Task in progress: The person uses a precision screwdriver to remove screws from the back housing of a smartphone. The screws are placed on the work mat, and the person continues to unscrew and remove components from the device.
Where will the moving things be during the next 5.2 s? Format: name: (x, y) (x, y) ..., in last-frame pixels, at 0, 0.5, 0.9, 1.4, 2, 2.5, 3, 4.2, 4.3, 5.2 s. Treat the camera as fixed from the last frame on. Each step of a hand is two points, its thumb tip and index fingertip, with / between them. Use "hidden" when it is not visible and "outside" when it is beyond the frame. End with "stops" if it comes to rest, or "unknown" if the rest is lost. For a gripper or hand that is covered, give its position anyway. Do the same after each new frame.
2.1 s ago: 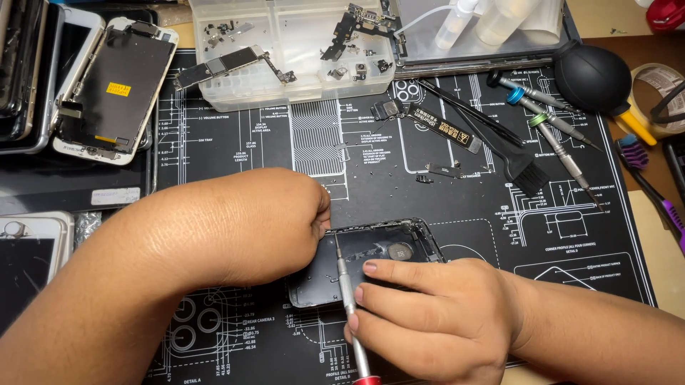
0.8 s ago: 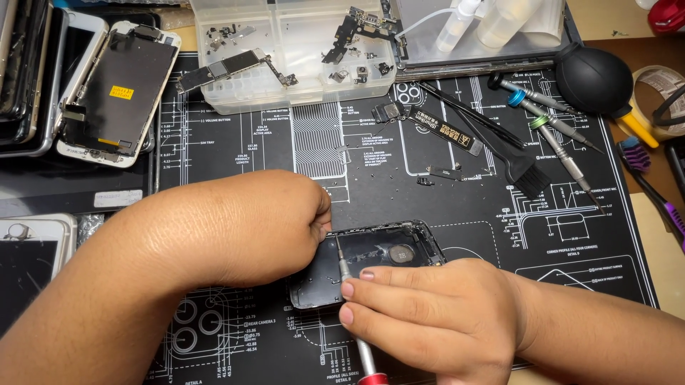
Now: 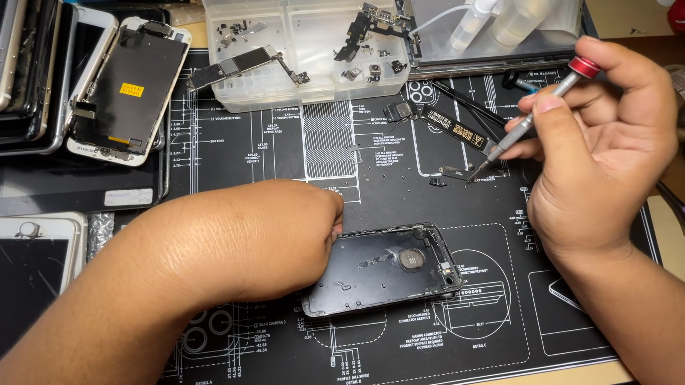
silver precision screwdriver with red cap: (532, 120) (520, 126) (521, 125) (520, 125) (537, 123) (561, 119) (556, 179) (453, 224) (453, 223) (422, 224)
black smartphone back housing: (379, 269) (377, 269) (376, 271) (377, 270) (369, 265) (408, 234) (338, 269) (392, 248) (394, 248) (397, 241)
left hand: (306, 242)/(308, 258) (306, 241)/(309, 259) (307, 241)/(307, 261) (309, 241)/(311, 257) (348, 244)/(326, 255) (390, 209)/(393, 229) (347, 241)/(338, 251) (347, 281)/(367, 260) (349, 281)/(367, 261) (352, 287)/(367, 263)
right hand: (549, 92)/(585, 49) (533, 95)/(568, 55) (537, 95)/(567, 56) (535, 95)/(567, 56) (557, 98)/(600, 53) (590, 97)/(639, 48) (569, 167)/(569, 152) (442, 237)/(479, 190) (438, 237)/(474, 190) (410, 236)/(432, 201)

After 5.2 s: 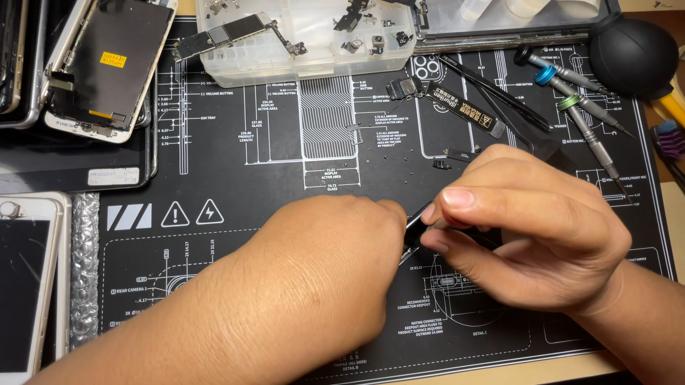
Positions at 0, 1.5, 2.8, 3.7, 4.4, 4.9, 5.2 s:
silver precision screwdriver with red cap: (441, 222) (434, 217) (450, 227) (606, 136) (568, 128) (570, 115) (605, 98)
black smartphone back housing: (409, 237) (409, 241) (411, 238) (407, 267) (391, 281) (398, 270) (397, 269)
left hand: (361, 285)/(376, 259) (367, 282)/(379, 255) (367, 287)/(371, 255) (356, 265)/(383, 254) (328, 259)/(344, 259) (333, 244)/(355, 245) (325, 255)/(354, 238)
right hand: (426, 234)/(454, 199) (444, 208)/(448, 174) (454, 236)/(480, 200) (653, 122)/(625, 114) (589, 113)/(673, 55) (601, 95)/(684, 35) (641, 80)/(681, 13)

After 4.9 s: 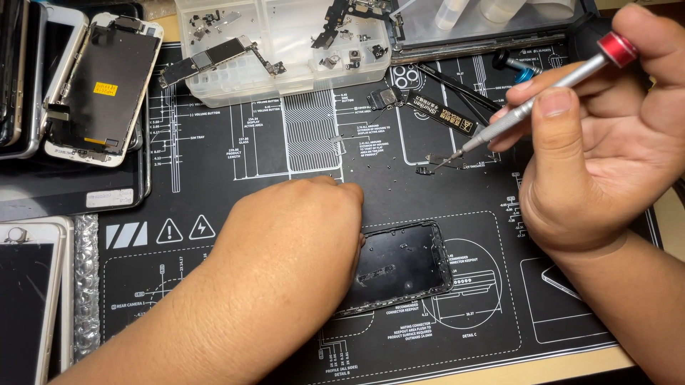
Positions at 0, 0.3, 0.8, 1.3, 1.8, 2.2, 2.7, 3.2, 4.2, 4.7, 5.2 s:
silver precision screwdriver with red cap: (532, 107) (570, 88) (545, 130) (522, 147) (547, 188) (531, 206) (563, 200) (523, 209) (479, 217) (496, 208) (488, 207)
black smartphone back housing: (377, 269) (378, 268) (377, 268) (375, 268) (377, 283) (377, 283) (377, 283) (377, 283) (387, 269) (394, 272) (394, 269)
left hand: (311, 246)/(334, 247) (306, 258)/(335, 240) (304, 253)/(333, 241) (321, 250)/(335, 237) (443, 201)/(453, 202) (459, 200)/(462, 210) (441, 181)/(450, 173) (426, 187)/(412, 191) (319, 242)/(343, 236) (344, 227)/(343, 241) (320, 252)/(329, 250)
right hand: (560, 86)/(633, 21) (602, 68)/(635, 0) (511, 147)/(510, 153) (508, 159)/(523, 168) (488, 170)/(491, 160) (478, 187)/(481, 176) (483, 168)/(488, 158) (455, 176)/(459, 165) (430, 222)/(432, 231) (440, 227)/(437, 243) (428, 221)/(436, 239)

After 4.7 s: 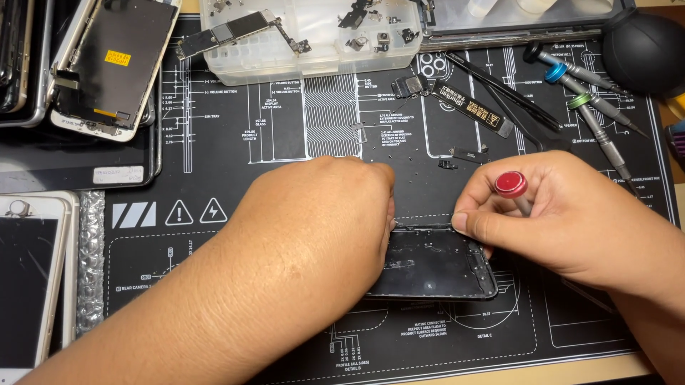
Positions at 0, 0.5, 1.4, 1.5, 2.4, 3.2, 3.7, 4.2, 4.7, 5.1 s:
silver precision screwdriver with red cap: (522, 203) (514, 202) (491, 208) (481, 212) (463, 218) (455, 222) (463, 233) (604, 137) (622, 67) (601, 82)
black smartphone back housing: (415, 263) (415, 260) (423, 260) (423, 260) (401, 265) (412, 267) (412, 278) (395, 277) (396, 274) (392, 272)
left hand: (370, 214)/(366, 229) (344, 238)/(352, 237) (388, 229)/(393, 217) (389, 229)/(394, 218) (397, 204)/(382, 221) (387, 244)/(385, 220) (379, 273)/(384, 242) (356, 246)/(367, 243) (360, 243)/(375, 229) (360, 233)/(377, 230)
right hand: (462, 221)/(458, 236) (451, 213)/(458, 232) (442, 232)/(452, 231) (437, 231)/(440, 231) (420, 229)/(426, 236) (435, 232)/(426, 235) (420, 240)/(419, 244) outside/(587, 128) (627, 48)/(592, 53) (565, 89)/(583, 84)

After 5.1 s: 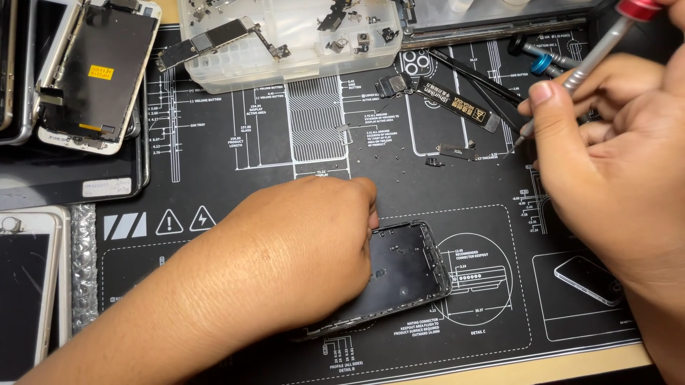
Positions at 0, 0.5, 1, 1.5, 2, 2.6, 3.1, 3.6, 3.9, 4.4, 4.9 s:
silver precision screwdriver with red cap: (578, 77) (549, 93) (478, 114) (468, 112) (467, 111) (475, 109) (475, 307) (426, 318) (418, 331) (428, 321) (421, 325)
black smartphone back housing: (377, 278) (374, 279) (373, 280) (372, 280) (373, 281) (374, 280) (361, 276) stops
left hand: (340, 240)/(361, 235) (341, 231)/(361, 234) (345, 231)/(360, 234) (342, 232)/(361, 234) (342, 232)/(360, 235) (344, 229)/(361, 235) (347, 224)/(360, 246) (327, 231)/(359, 240) (339, 230)/(357, 243) (348, 229)/(358, 243) (334, 233)/(359, 244)
right hand: (543, 85)/(561, 79) (511, 99)/(591, 15) (455, 125)/(541, 47) (446, 123)/(523, 44) (456, 117)/(521, 41) (462, 118)/(534, 42) (531, 371)/(466, 288) (432, 354)/(434, 349) (441, 352)/(425, 366) (438, 355)/(438, 360) (446, 352)/(430, 362)

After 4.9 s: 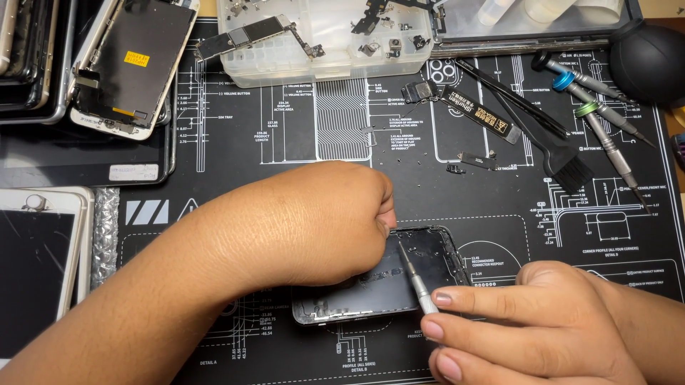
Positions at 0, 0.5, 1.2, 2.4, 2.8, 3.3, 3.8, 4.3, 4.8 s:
silver precision screwdriver with red cap: (437, 323) (544, 182) (501, 189) (504, 206) (597, 94) (595, 107) (580, 107) (576, 108) (537, 124)
black smartphone back housing: (380, 275) (381, 278) (381, 275) (365, 265) (372, 269) (379, 272) stops
left hand: (360, 227)/(381, 240) (371, 227)/(375, 243) (368, 226)/(376, 238) (355, 221)/(351, 235) (352, 224)/(370, 236) (379, 219)/(374, 237) (380, 219)/(377, 238) (371, 221)/(375, 239) (383, 220)/(372, 239)
right hand: (460, 350)/(445, 359) (542, 183)/(592, 178) (472, 182)/(491, 157) (465, 199)/(436, 176) (628, 78)/(595, 81) (566, 115)/(596, 111) (551, 115)/(617, 37) (549, 108)/(570, 109) (507, 127)/(572, 50)

